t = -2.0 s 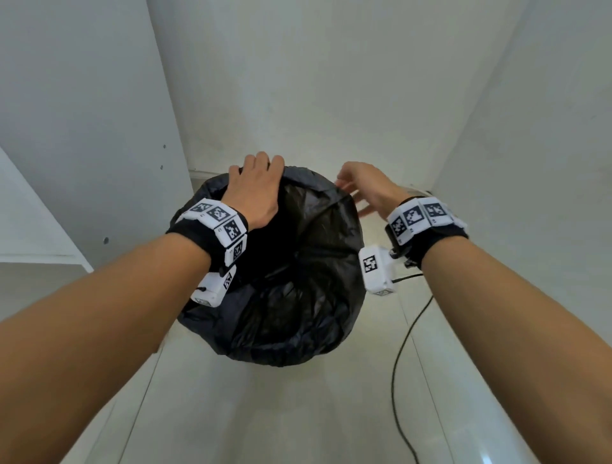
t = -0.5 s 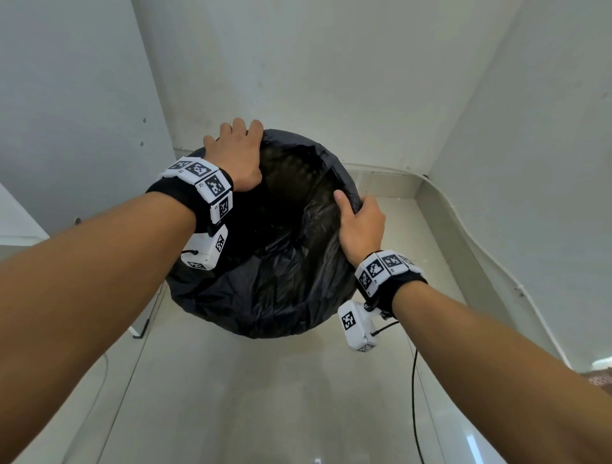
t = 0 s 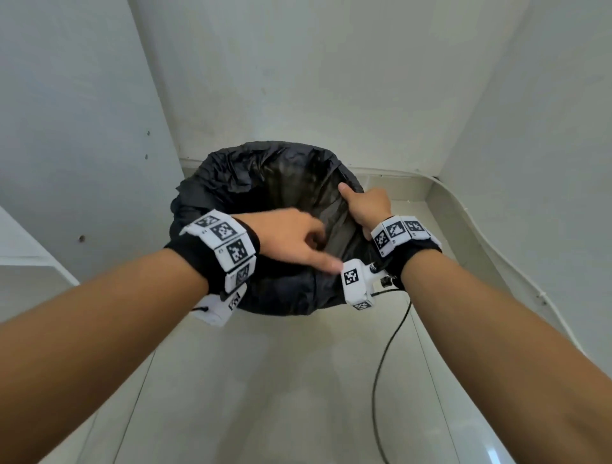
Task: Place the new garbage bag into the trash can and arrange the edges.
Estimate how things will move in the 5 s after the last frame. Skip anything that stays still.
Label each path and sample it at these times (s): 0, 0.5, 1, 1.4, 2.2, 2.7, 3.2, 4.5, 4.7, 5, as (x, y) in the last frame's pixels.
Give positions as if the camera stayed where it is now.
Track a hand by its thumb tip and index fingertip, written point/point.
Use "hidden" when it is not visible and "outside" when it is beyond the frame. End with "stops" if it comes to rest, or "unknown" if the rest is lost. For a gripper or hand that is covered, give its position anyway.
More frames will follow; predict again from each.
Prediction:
black garbage bag: (272, 215) (279, 202) (272, 193) (270, 195) (269, 209) (272, 210) (270, 215) (278, 204) stops
green perforated trash can: hidden (288, 285) (288, 282) (284, 285) (277, 292) stops
left hand: (344, 260)/(324, 241) (314, 251)/(315, 246) (311, 245)/(314, 242) (329, 241)/(321, 235) (212, 241)/(215, 234) (227, 242)/(231, 234) (230, 257)/(230, 247) (280, 264)/(277, 259) (278, 263)/(283, 261) (255, 276)/(279, 272)
right hand: (338, 181)/(352, 201) (361, 201)/(350, 203) (351, 232)/(338, 227) (345, 236)/(334, 231) unknown

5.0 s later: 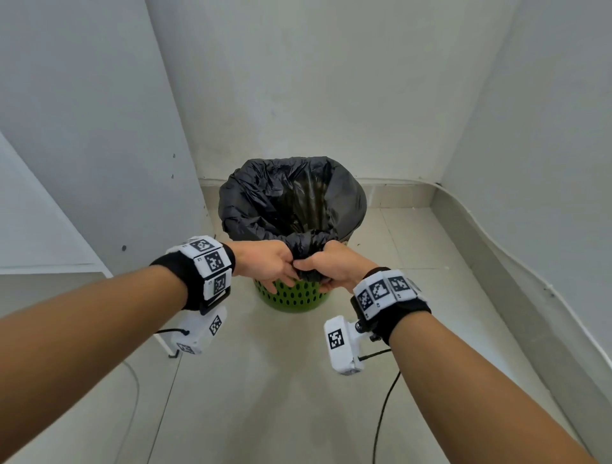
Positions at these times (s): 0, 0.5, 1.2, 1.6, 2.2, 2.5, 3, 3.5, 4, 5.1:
left hand: (275, 277)/(296, 273) (292, 257)/(286, 245) (299, 250)/(284, 247) (305, 260)/(338, 239) (307, 252)/(337, 217) (318, 254)/(327, 240) (328, 250)/(315, 244) (336, 244)/(314, 245) (330, 246)/(314, 244) (333, 252)/(318, 239)
right hand: (291, 262)/(301, 265) (317, 262)/(315, 266) (313, 256)/(321, 265) (322, 255)/(332, 261) (333, 247)/(332, 267) (333, 259)/(336, 266) (330, 256)/(319, 261) (348, 255)/(355, 251) (351, 255)/(346, 260) (348, 257)/(340, 256)

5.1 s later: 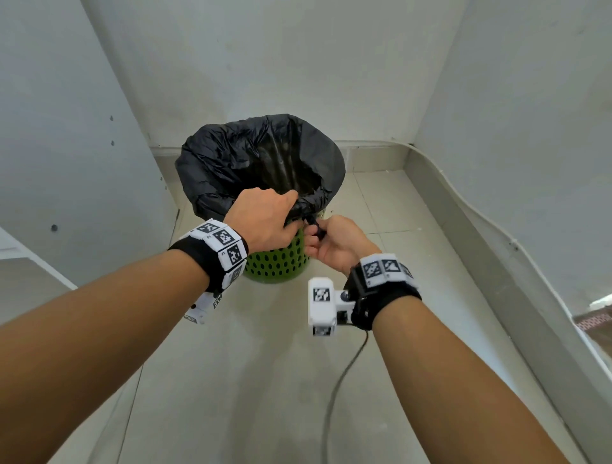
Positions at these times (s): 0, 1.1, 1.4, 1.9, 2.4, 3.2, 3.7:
black garbage bag: (260, 165) (258, 163) (258, 163) (255, 161) (253, 163) (254, 162) (247, 163)
left hand: (301, 219)/(284, 207) (291, 226)/(284, 207) (284, 221)/(284, 206) (282, 221)/(283, 204) (284, 212)/(271, 206) (279, 204)/(260, 211) (245, 200)/(237, 212)
right hand: (318, 224)/(308, 223) (301, 229)/(297, 226) (314, 202)/(304, 217) (298, 192)/(300, 201) (308, 187)/(304, 204) (297, 213)/(294, 221) (295, 205)/(290, 221)

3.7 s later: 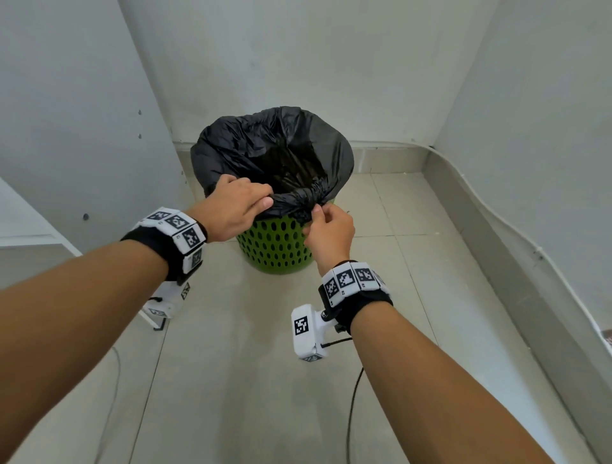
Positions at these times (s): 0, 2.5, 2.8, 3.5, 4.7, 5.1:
left hand: (269, 197)/(260, 208) (272, 197)/(265, 208) (259, 206)/(254, 205) (303, 212)/(302, 193) (300, 204)/(287, 202) (302, 209)/(287, 189)
right hand: (317, 204)/(311, 220) (313, 185)/(312, 189) (312, 185)/(307, 188) (307, 188)/(306, 193) (318, 180)/(309, 200) (318, 181)/(309, 209)

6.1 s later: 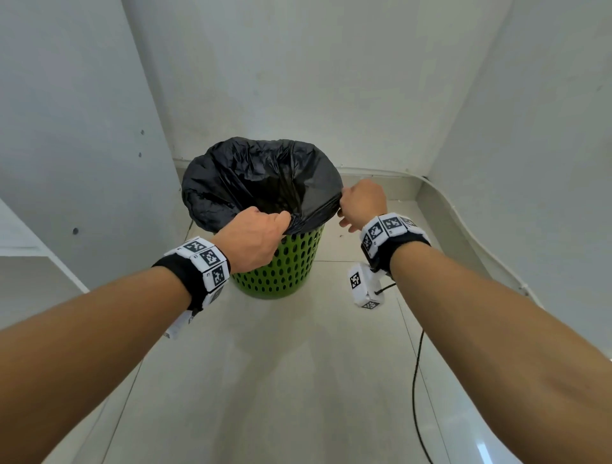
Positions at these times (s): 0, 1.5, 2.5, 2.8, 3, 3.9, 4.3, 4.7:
left hand: (273, 235)/(272, 234) (277, 235)/(274, 233) (275, 233)/(272, 232) (275, 232)/(273, 231) (279, 232)/(276, 230) (276, 236)/(274, 233) (282, 233)/(277, 228) (261, 240)/(263, 222)
right hand: (346, 194)/(343, 211) (351, 212)/(340, 215) (334, 195)/(336, 197) (327, 206)/(329, 210) (328, 205)/(328, 203) (342, 201)/(341, 194) (332, 200)/(336, 206) (281, 241)/(279, 223)

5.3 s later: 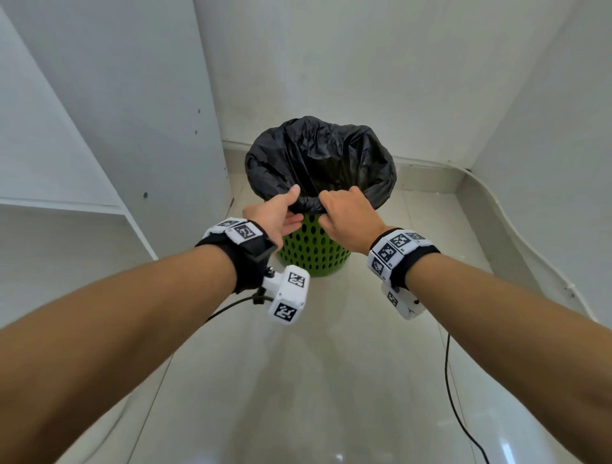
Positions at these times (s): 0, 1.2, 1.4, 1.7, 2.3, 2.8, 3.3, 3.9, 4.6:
left hand: (301, 188)/(293, 201) (300, 201)/(302, 204) (253, 200)/(265, 212) (257, 191)/(265, 188) (244, 184)/(253, 184) (264, 176)/(264, 177) (251, 185)/(263, 185) (250, 189)/(264, 186) (256, 153)/(247, 163)
right hand: (323, 212)/(329, 212) (299, 223)/(306, 199) (306, 219)/(304, 208) (321, 220)/(317, 214) (320, 220)/(317, 215) stops

